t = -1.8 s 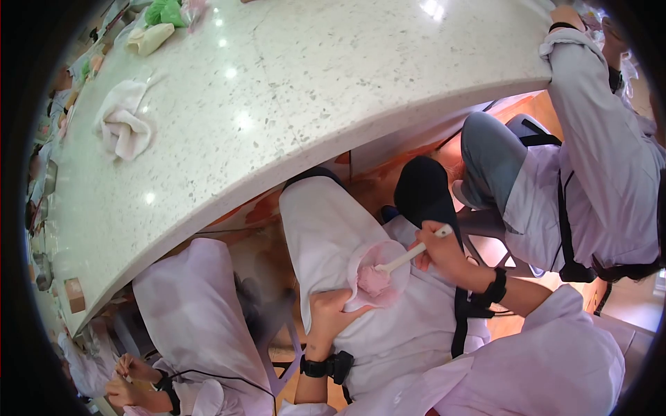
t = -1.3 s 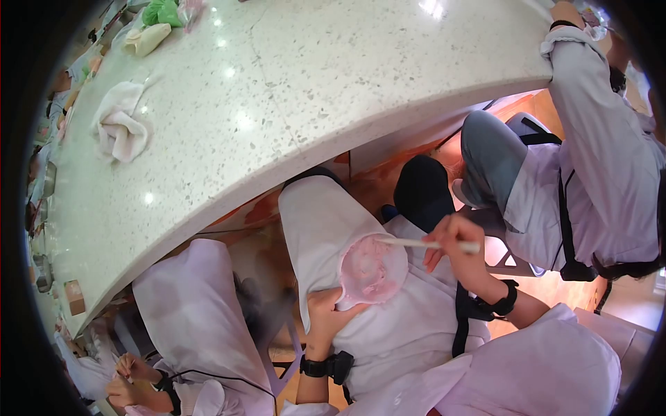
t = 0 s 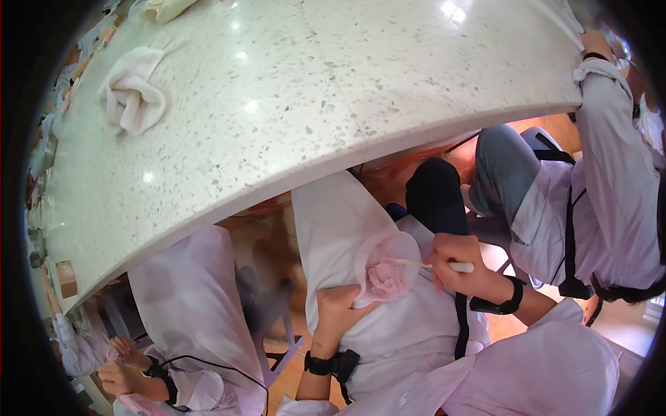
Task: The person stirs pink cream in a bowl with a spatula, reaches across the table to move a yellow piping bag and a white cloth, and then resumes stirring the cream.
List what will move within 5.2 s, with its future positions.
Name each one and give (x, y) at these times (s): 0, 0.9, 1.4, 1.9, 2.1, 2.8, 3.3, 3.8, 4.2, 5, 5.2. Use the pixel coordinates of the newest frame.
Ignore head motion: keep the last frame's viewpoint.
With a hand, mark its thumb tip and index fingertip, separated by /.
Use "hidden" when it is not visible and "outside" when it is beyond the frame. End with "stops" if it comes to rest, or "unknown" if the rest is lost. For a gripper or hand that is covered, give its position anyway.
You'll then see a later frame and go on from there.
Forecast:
translucent plastic bowl with handle: (389, 267) (379, 260) (380, 260) (382, 261) (384, 261) (384, 266) (385, 268) (382, 264) (386, 268) (376, 264) (378, 264)
white spatula: (425, 264) (425, 251) (436, 274) (433, 255) (417, 265) (415, 256) (417, 255) (434, 267) (418, 262) (437, 268) (442, 264)
left hand: (380, 299)/(353, 302) (379, 293)/(360, 285) (381, 294)/(362, 286) (376, 295)/(351, 295) (378, 295)/(348, 299) (377, 299)/(347, 304) (380, 301)/(347, 308) (378, 299)/(348, 306) (380, 302)/(351, 305) (376, 296)/(351, 295) (374, 297)/(346, 302)
right hand: (433, 254)/(441, 266) (437, 249)/(443, 263) (450, 268)/(462, 279) (449, 250)/(447, 263) (426, 261)/(428, 276) (424, 254)/(428, 257) (429, 235)/(435, 247) (437, 264)/(437, 272) (435, 248)/(432, 260) (452, 269)/(467, 274) (456, 255)/(467, 270)

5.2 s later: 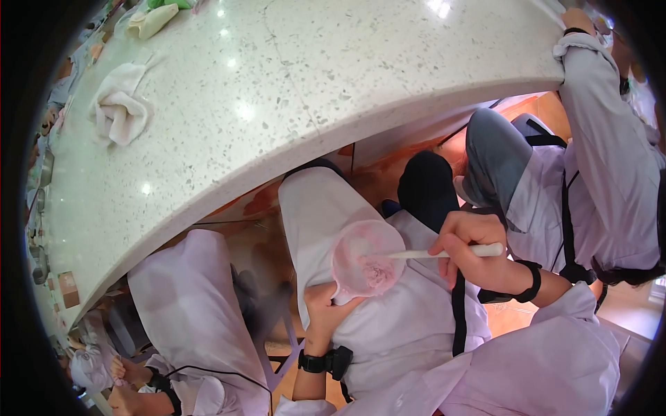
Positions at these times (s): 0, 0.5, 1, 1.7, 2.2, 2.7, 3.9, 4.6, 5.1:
translucent plastic bowl with handle: (368, 259) (365, 253) (362, 252) (378, 262) (381, 265) (380, 263) (379, 264) (364, 249) (359, 246)
white spatula: (427, 254) (421, 263) (394, 257) (410, 279) (417, 278) (413, 275) (427, 251) (409, 254) (401, 266)
left hand: (366, 292)/(338, 299) (364, 288)/(340, 305) (367, 288)/(338, 297) (372, 295)/(342, 298) (373, 299)/(343, 301) (370, 298)/(341, 298) (375, 297)/(347, 300) (369, 287)/(342, 291) (364, 283)/(345, 278)
right hand: (441, 243)/(453, 258) (436, 238)/(436, 261) (393, 262)/(407, 265) (426, 277)/(434, 286) (435, 274)/(444, 287) (427, 269)/(436, 279) (439, 229)/(445, 249) (435, 224)/(425, 245) (414, 286)/(410, 279)

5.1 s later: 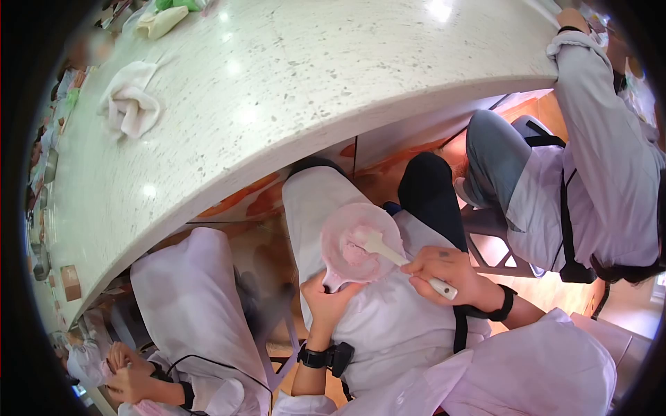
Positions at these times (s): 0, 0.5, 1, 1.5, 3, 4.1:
translucent plastic bowl with handle: (360, 243) (348, 236) (343, 233) (336, 236) (327, 254) (346, 246)
white spatula: (401, 261) (424, 273) (427, 275) (448, 259) (399, 281) (386, 277)
left hand: (364, 280)/(346, 275) (344, 275)/(334, 275) (343, 272)/(329, 280) (335, 271)/(321, 284) (306, 285)/(303, 304) (302, 274)/(312, 299)
right hand: (413, 280)/(409, 273) (447, 296)/(459, 298) (452, 299)/(459, 302) (484, 286)/(489, 284) (427, 310)/(442, 309) (433, 303)/(434, 301)

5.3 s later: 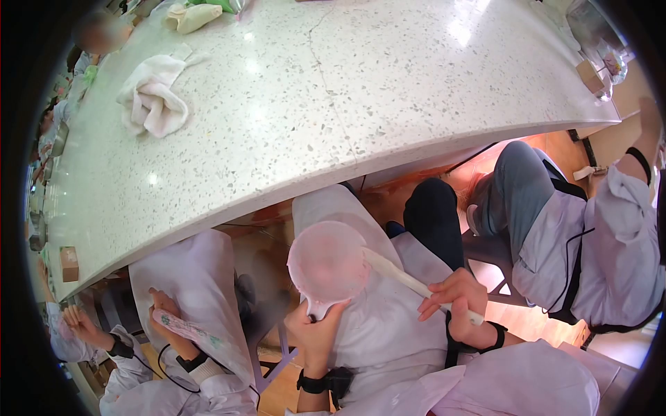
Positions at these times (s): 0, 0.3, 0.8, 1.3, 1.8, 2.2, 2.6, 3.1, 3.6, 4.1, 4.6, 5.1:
translucent plastic bowl with handle: (329, 262) (331, 258) (327, 254) (312, 250) (315, 251) (323, 254) (326, 254) (322, 253) (320, 251) (319, 251) (325, 251) (332, 251)
white spatula: (416, 286) (395, 307) (397, 297) (398, 301) (422, 269) (397, 249) (415, 256) (438, 253) (420, 256) (426, 279) (424, 265) (413, 278)
left hand: (342, 300)/(329, 302) (343, 295)/(333, 295) (341, 292)/(329, 297) (318, 285)/(308, 300) (326, 286)/(312, 306) (337, 291)/(323, 304) (340, 294)/(329, 298) (332, 290)/(318, 303) (335, 288)/(317, 306) (333, 286)/(318, 305) (346, 287)/(333, 306) (350, 289)/(336, 287)
right hand: (465, 302)/(438, 300) (445, 330)/(421, 323) (417, 317)/(409, 317) (422, 326)/(417, 325) (491, 272)/(455, 278) (445, 233)/(428, 248) (456, 238)/(444, 253) (477, 237)/(465, 250) (457, 267)/(446, 270) (472, 289)/(455, 290) (464, 282)/(452, 281) (434, 289)/(432, 295)

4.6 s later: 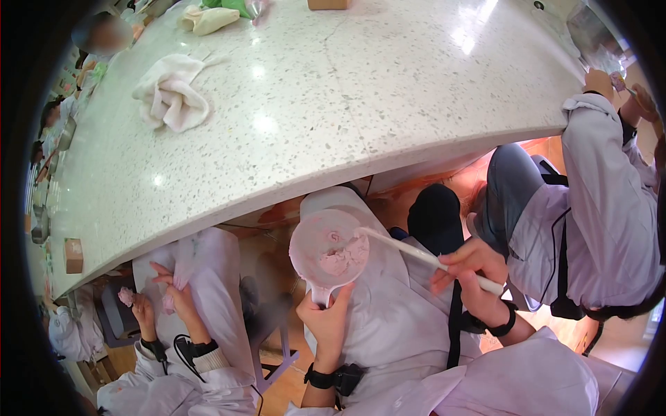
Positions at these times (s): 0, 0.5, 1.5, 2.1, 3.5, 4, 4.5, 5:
white spatula: (425, 257) (414, 269) (386, 298) (378, 284) (411, 269) (425, 268) (398, 260) (409, 271)
left hand: (349, 284)/(336, 302) (353, 286)/(340, 284) (345, 285)/(337, 284) (351, 283)/(342, 281) (333, 283)/(327, 292) (337, 286)/(329, 284) stops
right hand: (463, 272)/(452, 272) (435, 280)/(433, 286) (394, 331)/(395, 322) (401, 313)/(395, 306) (470, 283)/(445, 279) (453, 279)/(456, 275) (420, 278)/(430, 270) (426, 285)/(426, 273)

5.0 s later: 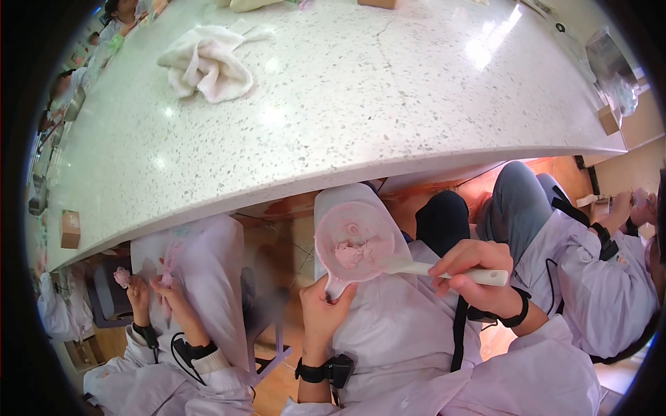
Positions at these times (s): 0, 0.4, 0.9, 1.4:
white spatula: (437, 270) (436, 263) (430, 255) (423, 227)
right hand: (454, 284)/(452, 273) (465, 265)/(458, 269) (477, 252)/(447, 260) (471, 208)/(465, 233)

